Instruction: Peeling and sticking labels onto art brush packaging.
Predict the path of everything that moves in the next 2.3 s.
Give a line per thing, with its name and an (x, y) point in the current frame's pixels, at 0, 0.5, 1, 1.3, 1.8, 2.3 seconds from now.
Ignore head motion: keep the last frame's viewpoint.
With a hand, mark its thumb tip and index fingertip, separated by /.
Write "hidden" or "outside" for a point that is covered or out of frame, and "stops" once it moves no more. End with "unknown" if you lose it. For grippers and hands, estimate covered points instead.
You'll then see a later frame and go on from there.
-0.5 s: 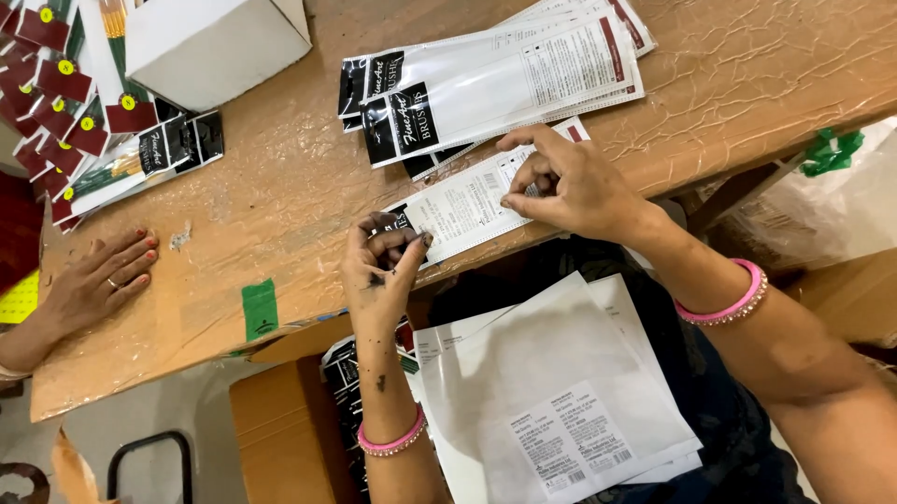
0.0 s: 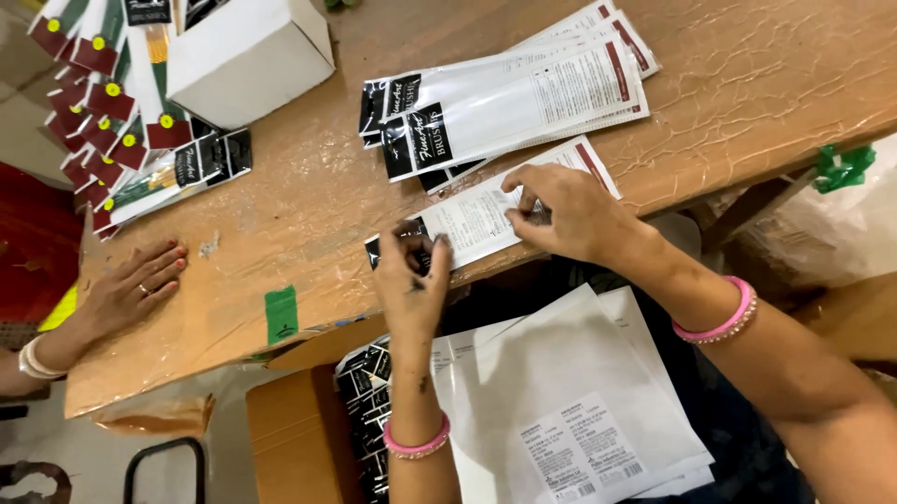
white and black brush pouch: (493, 210) (493, 210) (493, 210) (437, 266) (283, 240) (258, 246)
left hand: (445, 239)/(414, 227) (416, 266)/(388, 253) (371, 458)/(363, 453) (497, 394)/(453, 369) (494, 395)/(456, 367) (476, 388)/(470, 373)
right hand: (510, 219)/(507, 187) (519, 193)/(512, 168) (494, 276)/(466, 216) (471, 278)/(427, 261) (342, 245)/(311, 184) (514, 354)/(493, 326)

